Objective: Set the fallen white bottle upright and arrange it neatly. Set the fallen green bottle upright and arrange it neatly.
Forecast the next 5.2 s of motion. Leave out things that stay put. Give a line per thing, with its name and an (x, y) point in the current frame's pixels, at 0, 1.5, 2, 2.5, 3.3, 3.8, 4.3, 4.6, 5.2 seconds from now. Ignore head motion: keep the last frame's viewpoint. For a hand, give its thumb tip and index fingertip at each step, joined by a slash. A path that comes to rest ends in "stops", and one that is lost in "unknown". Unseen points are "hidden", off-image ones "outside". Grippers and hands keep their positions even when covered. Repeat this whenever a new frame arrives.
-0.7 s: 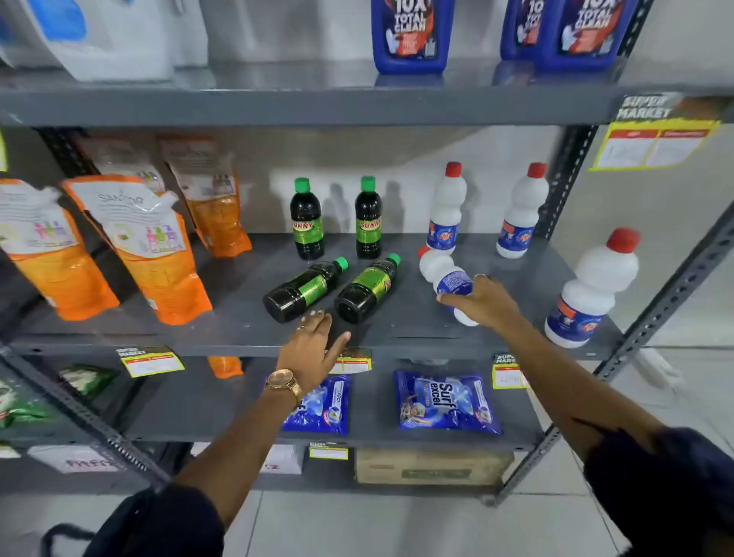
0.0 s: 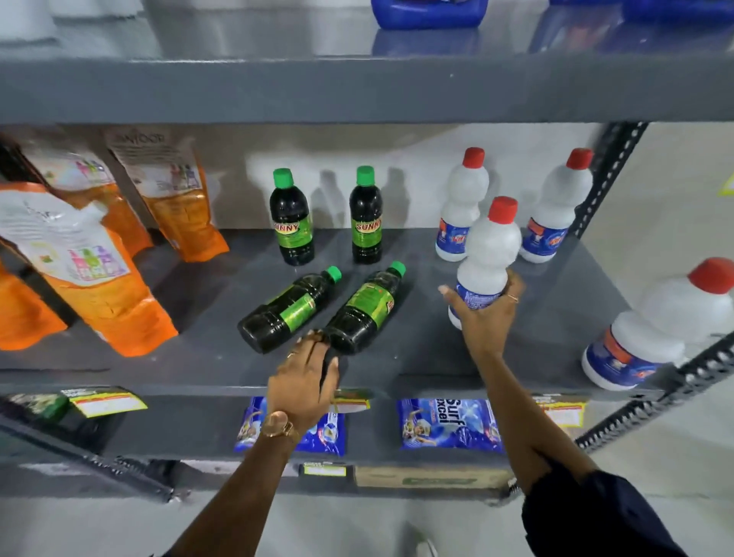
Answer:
white bottle with red cap: (485, 264) (475, 262) (471, 258) (501, 306) (507, 328) stops
dark Sunny bottle with green cap: (365, 309) (365, 309) (365, 309) (365, 309) (365, 309) (360, 306) (368, 268) (362, 266) (371, 295)
left hand: (334, 360)/(328, 350) (332, 362)/(325, 355) (332, 362)/(325, 355) (333, 362)/(326, 355) (287, 384)/(284, 353) (207, 340)/(225, 316) (222, 333)/(231, 312) stops
right hand: (442, 289)/(493, 270) (448, 311)/(480, 284) (445, 306)/(477, 283) (467, 363)/(490, 339) (430, 448)/(448, 435) (351, 284)/(381, 307) (342, 294)/(383, 268) (317, 288)/(372, 278) (335, 335)/(372, 312)

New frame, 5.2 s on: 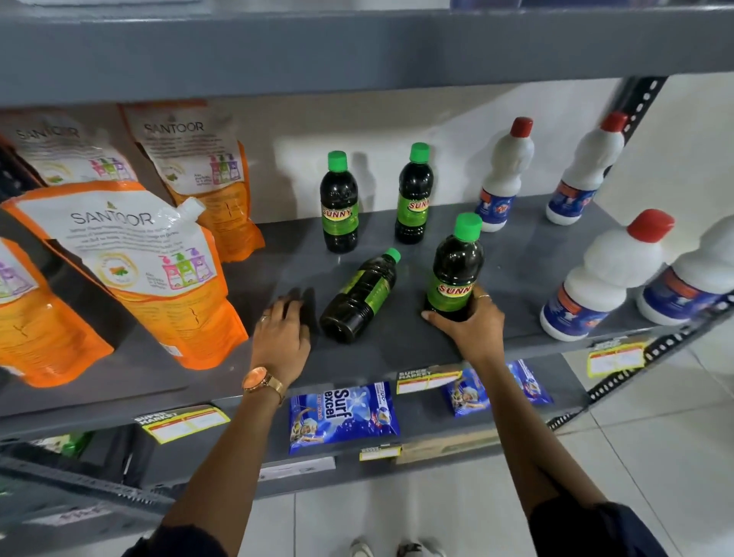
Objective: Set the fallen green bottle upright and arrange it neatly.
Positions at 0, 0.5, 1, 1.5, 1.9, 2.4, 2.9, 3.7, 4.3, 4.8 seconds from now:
dark Sunny bottle with green cap: (455, 270) (472, 301) (473, 302) (473, 302) (473, 302) (473, 302) (473, 302) (473, 302) (472, 302) (496, 304)
dark Sunny bottle with green cap: (360, 296) (360, 296) (360, 296) (368, 276) (370, 259) (360, 262) (357, 266) (359, 315) (357, 317) (392, 330)
left hand: (299, 329)/(295, 308) (299, 329)/(297, 305) (300, 327)/(299, 301) (301, 325)/(300, 302) (300, 325)/(299, 298) (300, 324)/(300, 298) (302, 324)/(300, 299) (376, 375)/(345, 330) (383, 380)/(349, 335) (490, 407)/(451, 359)
right hand: (424, 314)/(450, 287) (437, 345)/(470, 314) (370, 361)/(383, 352) (353, 275)/(367, 283) (348, 301)/(379, 259) (335, 302)/(375, 268) (345, 320)/(365, 286) (447, 367)/(486, 314) (450, 358)/(470, 311) (562, 342)/(583, 304)

